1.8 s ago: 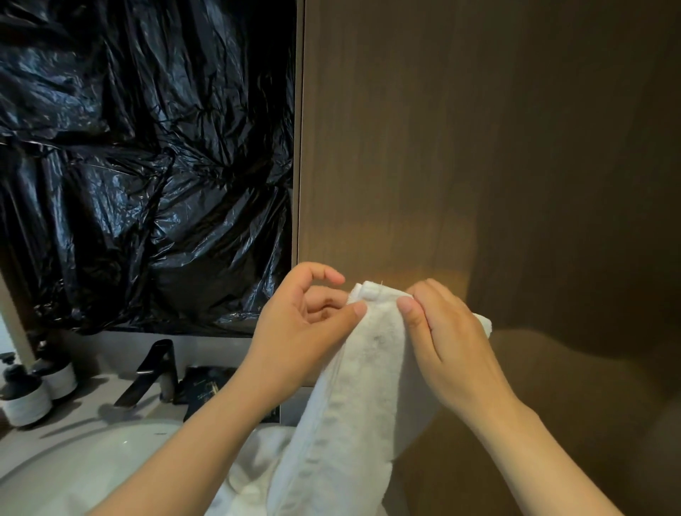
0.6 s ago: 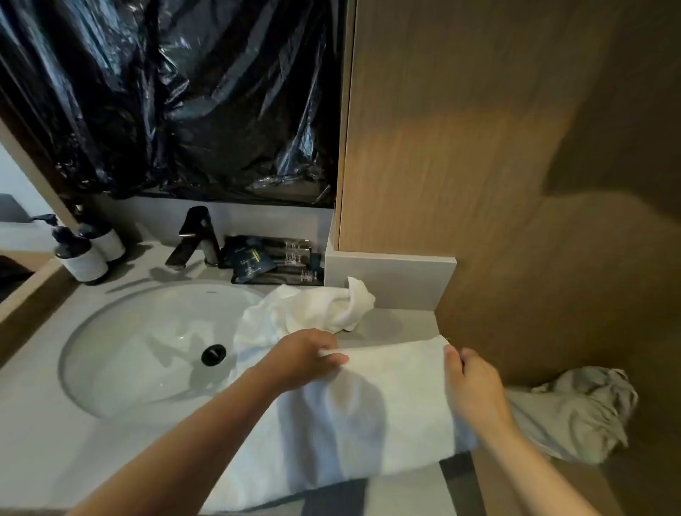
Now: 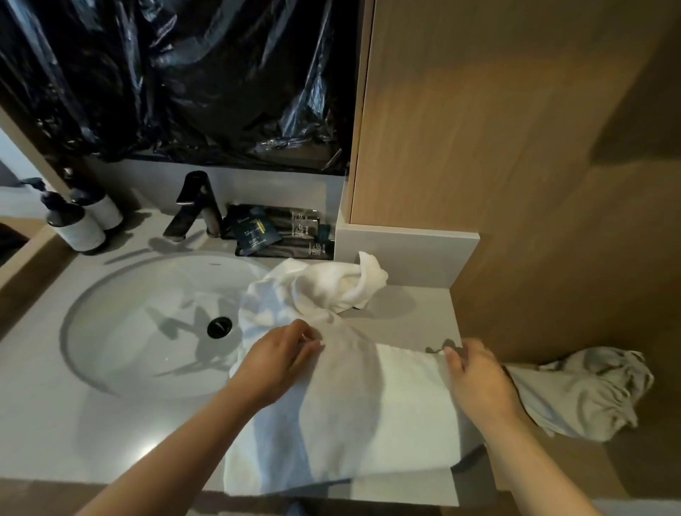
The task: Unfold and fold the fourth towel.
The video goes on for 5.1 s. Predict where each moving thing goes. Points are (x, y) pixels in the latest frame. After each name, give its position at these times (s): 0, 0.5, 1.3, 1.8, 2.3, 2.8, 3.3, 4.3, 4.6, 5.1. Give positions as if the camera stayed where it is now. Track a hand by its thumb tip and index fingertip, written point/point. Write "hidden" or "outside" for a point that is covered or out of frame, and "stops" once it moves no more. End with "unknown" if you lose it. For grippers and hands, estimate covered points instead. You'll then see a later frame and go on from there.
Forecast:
white towel: (346, 415) (342, 416) (338, 419) (343, 420) (356, 417) (369, 394) (371, 390) (368, 295) (354, 315) (353, 344)
left hand: (320, 339)/(314, 343) (270, 351)/(266, 352) (254, 354)/(253, 366) (280, 342)/(286, 345) (316, 346)/(296, 364) (322, 338)/(294, 339) (314, 332)/(271, 330) (289, 309)/(278, 304) (294, 368)/(287, 354) (322, 430)/(309, 388)
right hand: (450, 348)/(459, 344) (378, 350)/(368, 342) (387, 343)/(390, 356) (390, 347)/(386, 355) (415, 344)/(422, 346) (437, 329)/(436, 326) (450, 323)/(476, 337) (466, 312)/(462, 308) (468, 349)/(469, 346) (466, 389)/(460, 367)

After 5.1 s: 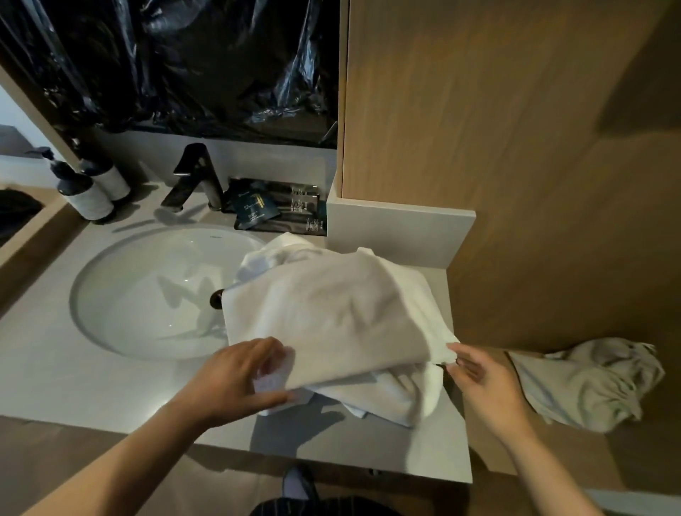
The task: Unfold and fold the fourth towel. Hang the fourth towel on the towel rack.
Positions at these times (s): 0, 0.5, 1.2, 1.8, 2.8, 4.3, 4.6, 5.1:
white towel: (335, 317) (349, 325) (361, 327) (352, 302) hidden hidden hidden hidden
left hand: (295, 394)/(288, 356) (367, 286)/(362, 269) (395, 269)/(377, 249) (397, 224)/(379, 206) unknown
right hand: (449, 367)/(445, 346) (427, 343)/(418, 369) (425, 353)/(429, 355) (452, 309)/(448, 303) unknown

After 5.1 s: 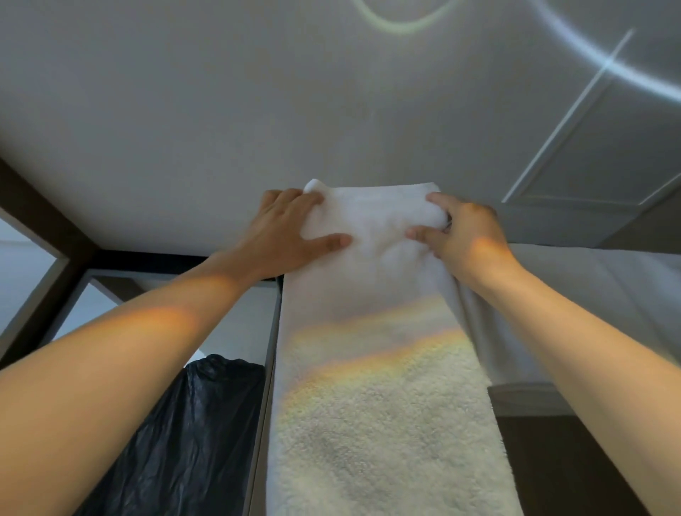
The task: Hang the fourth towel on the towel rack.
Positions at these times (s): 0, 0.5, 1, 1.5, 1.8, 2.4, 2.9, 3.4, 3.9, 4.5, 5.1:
white towel: (383, 356) (379, 375) (382, 383) (366, 392) (375, 382) (372, 351) (374, 347) (374, 331) (376, 292) (371, 306) (365, 308)
left hand: (347, 236)/(322, 199) (338, 230)/(314, 248) (307, 272)/(306, 304) (301, 259)/(297, 297) (298, 245)/(279, 283) (308, 213)/(288, 256) (296, 273)/(289, 304) (294, 260)/(290, 279) (304, 219)/(293, 244) (310, 268)/(296, 273) (316, 329)/(329, 352)
right hand: (404, 225)/(425, 192) (390, 236)/(406, 245) (389, 243)/(405, 232) (446, 289)/(454, 323) (436, 251)/(445, 279) (422, 226)/(422, 236) (446, 281)/(451, 308) (435, 270)/(437, 291) (422, 220)/(442, 246) (423, 250)/(435, 251) (425, 325)/(431, 340)

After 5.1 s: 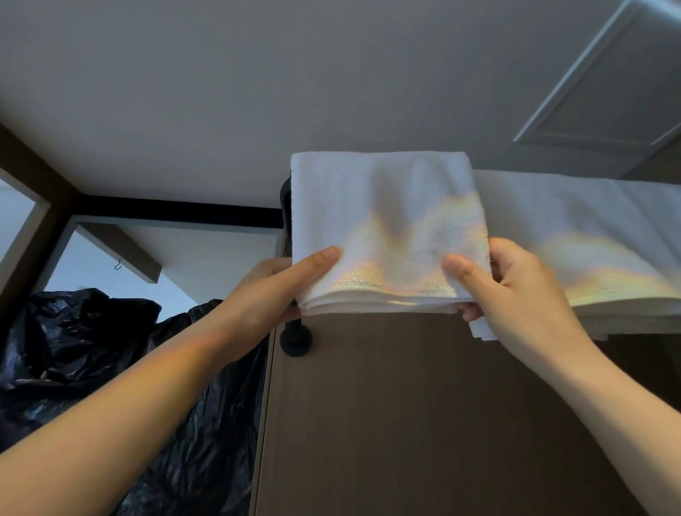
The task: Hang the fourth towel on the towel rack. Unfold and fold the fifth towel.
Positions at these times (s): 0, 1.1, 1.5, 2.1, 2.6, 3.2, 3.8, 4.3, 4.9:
white towel: (388, 232) (378, 235) (378, 236) (379, 237) (377, 238) (377, 240) (384, 273) hidden hidden
left hand: (338, 253)/(348, 281) (317, 277)/(322, 301) (305, 275)/(315, 296) (309, 282)/(309, 289) (316, 291)/(292, 283) (316, 297)/(326, 298) outside outside unknown
right hand: (450, 250)/(453, 266) (454, 286)/(427, 286) (461, 281)/(453, 299) (457, 284)/(486, 266) (445, 303)/(475, 284) (411, 325)/(412, 329) outside outside unknown

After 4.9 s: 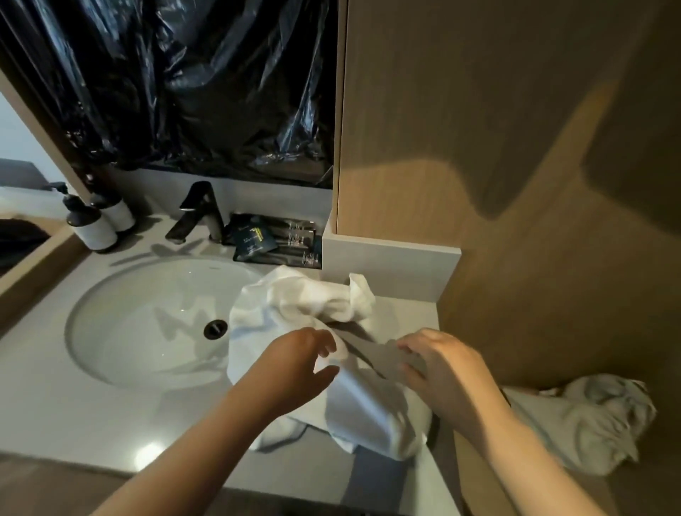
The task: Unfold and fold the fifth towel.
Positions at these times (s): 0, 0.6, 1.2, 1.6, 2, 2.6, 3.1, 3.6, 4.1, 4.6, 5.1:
white towel: (314, 340) (314, 340) (310, 337) (320, 338) (319, 334) (339, 347) (332, 342) (331, 338) (341, 335) (352, 335) (363, 349)
left hand: (341, 362)/(339, 346) (333, 402)/(333, 388) (340, 419)/(339, 384) (329, 400)/(332, 382) (333, 371)/(330, 367) (347, 337)/(348, 337) (356, 386)/(348, 337) (368, 409)/(369, 390) (368, 381)/(367, 379) (398, 359)/(385, 374) (422, 315)/(420, 332)
right hand: (400, 361)/(394, 351) (388, 409)/(384, 390) (383, 406)/(396, 412) (410, 372)/(412, 377) (399, 388)/(398, 375) (353, 454)/(351, 427) (372, 447)/(379, 462) (408, 395)/(393, 384) (445, 370)/(434, 355) (433, 369)/(437, 341) (450, 341)/(436, 348)

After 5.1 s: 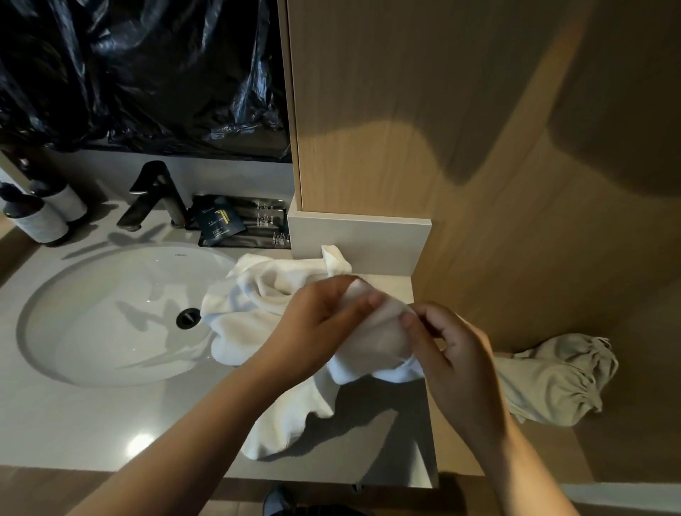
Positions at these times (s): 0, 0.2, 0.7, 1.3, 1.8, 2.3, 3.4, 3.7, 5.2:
white towel: (303, 335) (314, 339) (304, 293) (305, 255) (297, 297) (294, 302) (306, 287) (293, 280) (303, 283)
left hand: (380, 293)/(380, 311) (378, 241)/(359, 280) (318, 162)/(301, 208) (228, 93)/(238, 148) (353, 217)/(333, 177) (314, 195)/(297, 211) (328, 167)/(334, 170) (281, 113)/(289, 130) (250, 139)/(253, 164)
right hand: (412, 317)/(398, 326) (423, 306)/(425, 310) (401, 274)/(414, 250) (416, 121)/(389, 147) (353, 192)/(341, 211) (369, 248)/(361, 231) (346, 150)/(356, 188) (400, 198)/(381, 189) (415, 217)/(399, 211)

